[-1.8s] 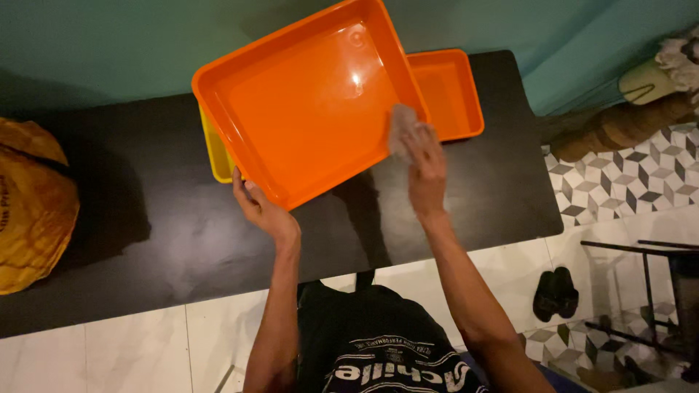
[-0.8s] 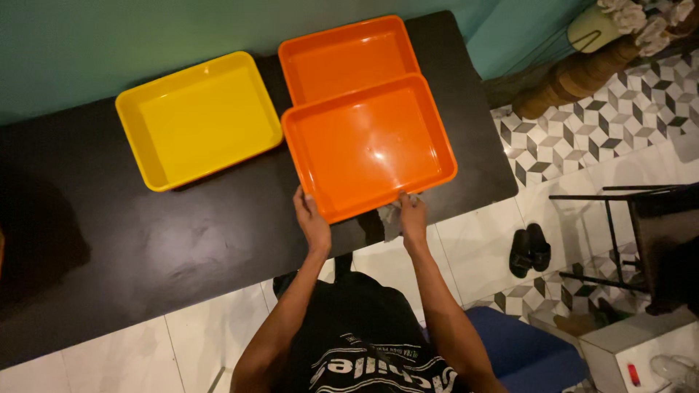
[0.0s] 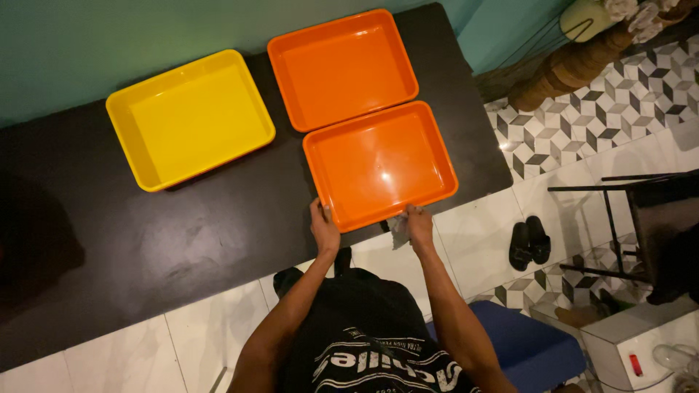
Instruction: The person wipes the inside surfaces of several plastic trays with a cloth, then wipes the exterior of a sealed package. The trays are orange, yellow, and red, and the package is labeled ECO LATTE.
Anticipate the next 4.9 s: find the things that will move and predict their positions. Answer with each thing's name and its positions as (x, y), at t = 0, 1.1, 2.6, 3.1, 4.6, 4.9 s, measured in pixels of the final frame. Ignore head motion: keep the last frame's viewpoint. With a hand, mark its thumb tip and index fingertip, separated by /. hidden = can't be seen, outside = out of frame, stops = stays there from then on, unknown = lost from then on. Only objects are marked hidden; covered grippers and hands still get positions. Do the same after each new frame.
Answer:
orange plastic tray: (380, 165) (378, 164) (365, 161) stops
yellow plastic tray: (190, 119) (190, 119) (190, 119) (190, 119) (211, 113) (204, 113)
gray cleaning cloth: (399, 229) (398, 228) (379, 233) (275, 192) (179, 117) (221, 95)
left hand: (327, 204)/(322, 197) (325, 203)/(323, 198) (293, 206)/(293, 201) (239, 196)/(241, 189) (158, 151)/(150, 147) (152, 151)/(140, 145)
right hand: (409, 203)/(405, 215) (407, 201)/(403, 212) (370, 219)/(373, 218) (273, 189)/(277, 185) (171, 154)/(160, 128) (206, 122)/(203, 95)

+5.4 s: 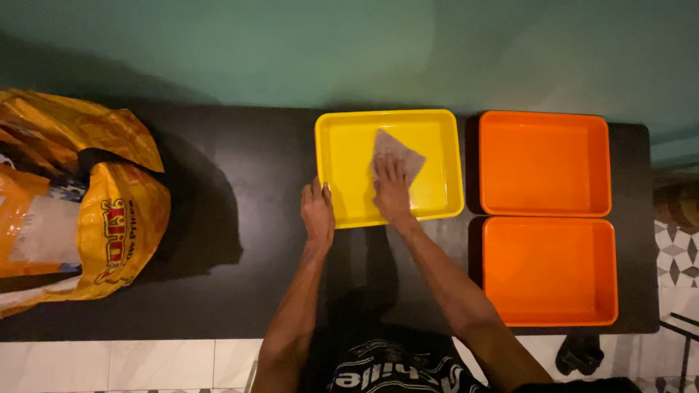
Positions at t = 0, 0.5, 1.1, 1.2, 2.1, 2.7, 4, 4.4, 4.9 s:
yellow plastic tray: (389, 167) (397, 173) (407, 193) (411, 197) (384, 190) (427, 219) (376, 168) (365, 163) (412, 186)
gray cleaning cloth: (396, 159) (362, 147) (414, 146) (383, 150) (414, 211) (408, 161) (352, 193) (432, 188) (492, 114)
left hand: (326, 187)/(318, 177) (329, 185)/(325, 179) (326, 207)/(326, 200) (329, 211)/(329, 203) (293, 219)/(293, 212) (328, 229)/(326, 222) (286, 201)/(282, 194) (277, 201)/(274, 196) (305, 209)/(303, 201)
right hand: (375, 183)/(378, 155) (338, 172)/(342, 144) (377, 154)/(399, 123) (350, 172)/(359, 141) (382, 237)/(392, 204) (361, 198)/(378, 158) (345, 229)/(329, 204) (409, 208)/(417, 179) (432, 133)/(477, 96)

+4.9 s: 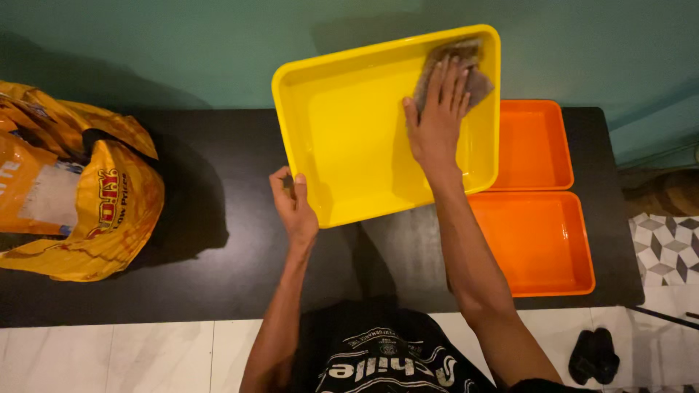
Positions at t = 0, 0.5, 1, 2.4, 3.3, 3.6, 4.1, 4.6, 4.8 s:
yellow plastic tray: (389, 126) (418, 119) (417, 113) (415, 156) (361, 155) (357, 157) (317, 168) (320, 157) (327, 147)
red plastic tray: (299, 139) (299, 139) (299, 139) (299, 139) (299, 139) (299, 139) (299, 139) (410, 145) (416, 140)
gray cleaning cloth: (454, 79) (336, 119) (351, 187) (393, 117) (313, 195) (321, 214) (367, 231) (366, 227) (364, 221)
left hand: (298, 177)/(296, 172) (314, 170)/(314, 165) (311, 162)/(311, 158) (321, 185)/(319, 180) (287, 190)/(286, 186) (280, 190)/(280, 187) (251, 198)/(250, 194) (258, 192)/(257, 189) (263, 183)/(263, 181)
right hand: (406, 101)/(440, 65) (327, 166)/(318, 124) (352, 213)/(346, 193) (356, 133)/(370, 102) (310, 213)/(302, 199) (311, 232)/(308, 219) (366, 207)/(371, 216) (362, 212)/(372, 193) (357, 205)/(367, 199)

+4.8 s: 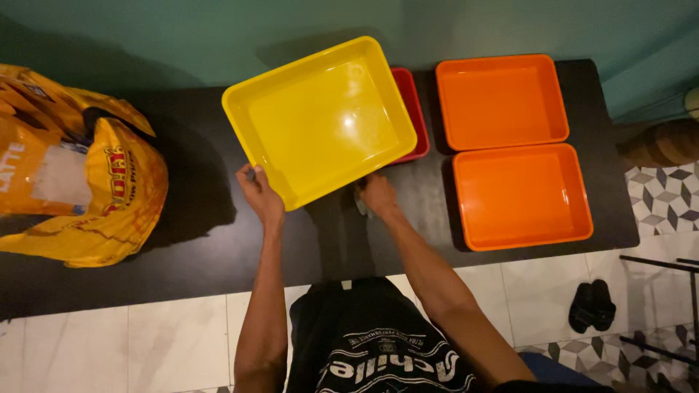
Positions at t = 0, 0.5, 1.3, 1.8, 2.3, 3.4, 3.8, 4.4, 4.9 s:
yellow plastic tray: (320, 121) (329, 83) (393, 97) (403, 102) (406, 104) (408, 134) stops
red plastic tray: (411, 112) (367, 161) (384, 225) (386, 230) (389, 230) (381, 230) (383, 232) (382, 211) (390, 206)
gray cleaning cloth: (363, 201) (367, 213) (385, 304) (387, 309) (389, 307) (386, 203) (342, 213) (390, 164) (316, 199)
left hand: (257, 168)/(256, 166) (267, 145)/(266, 143) (319, 136)/(316, 137) (325, 138)/(321, 139) (330, 136)/(327, 133) (319, 228)/(314, 230) (318, 240)/(308, 231) (310, 236)/(298, 223) (307, 224)/(298, 207)
right hand: (355, 185)/(364, 178) (360, 197)/(366, 188) (387, 279)/(389, 277) (381, 290)/(386, 277) (383, 290)/(387, 275) (375, 231)/(386, 204) (343, 244)/(345, 216) (386, 187)/(392, 158) (311, 227)/(308, 198)

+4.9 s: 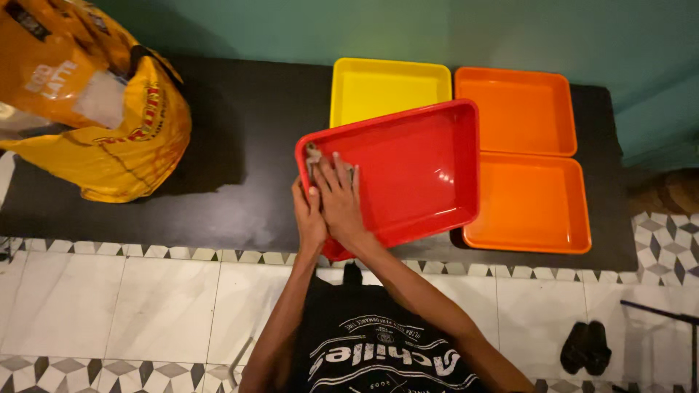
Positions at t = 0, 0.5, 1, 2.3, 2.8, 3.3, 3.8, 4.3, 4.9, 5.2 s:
red plastic tray: (390, 178) (338, 133) (330, 127) (365, 146) (364, 126) (355, 121) (344, 121) (334, 111) (350, 114) (342, 117)
gray cleaning cloth: (323, 166) (301, 206) (373, 151) (396, 101) (305, 133) (361, 78) (416, 78) (369, 141) (295, 183) (331, 174)
left hand: (312, 187)/(306, 173) (250, 164)/(250, 154) (240, 155)/(241, 143) (278, 136)/(282, 133) (276, 122)/(283, 122) (269, 116)/(273, 114) (261, 111)/(262, 104) (255, 111)/(256, 105) (264, 121)/(272, 125) (254, 127)/(263, 131)
right hand: (315, 191)/(315, 163) (310, 221)/(304, 210) (385, 160)/(382, 145) (366, 117)/(395, 94) (304, 167)/(296, 142) (346, 102)/(358, 73) (393, 101)/(420, 82) (353, 158)/(375, 149) (293, 203)/(301, 191) (341, 181)/(349, 174)

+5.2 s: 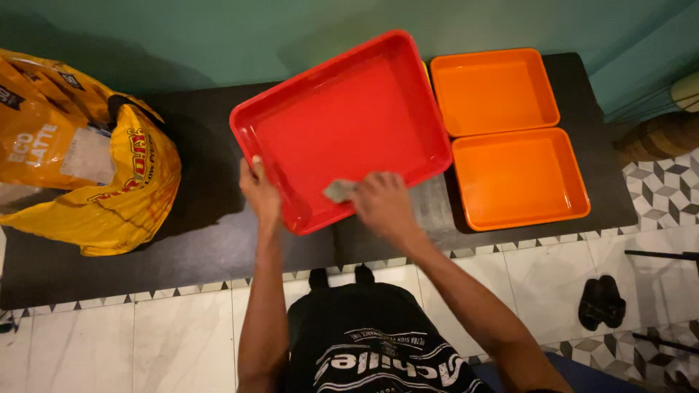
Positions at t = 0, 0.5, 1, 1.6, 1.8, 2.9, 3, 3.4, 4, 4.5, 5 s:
red plastic tray: (342, 131) (348, 134) (377, 149) (359, 146) (357, 147) (377, 203) (379, 202) (383, 201) (387, 197) (390, 193) (393, 200)
gray cleaning cloth: (342, 191) (400, 114) (317, 142) (382, 120) (390, 144) (400, 232) (403, 233) (402, 246) (403, 241) (404, 235) (421, 206)
left hand: (255, 155)/(263, 158) (260, 156)/(268, 157) (291, 152)/(296, 158) (273, 155)/(281, 158) (271, 155)/(280, 159) (314, 190)/(313, 196) (316, 192)/(314, 196) (318, 193)/(312, 189) (321, 199)/(317, 186) (323, 190)/(318, 182) (336, 153)/(315, 144)
right hand: (353, 197)/(359, 188) (389, 145)/(408, 118) (314, 173)/(312, 141) (386, 145)/(387, 120) (402, 166)/(400, 142) (410, 237)/(402, 222) (411, 238)/(406, 224) (410, 255)/(409, 237) (416, 247)/(413, 233) (414, 244)/(414, 228) (420, 210)/(423, 199)

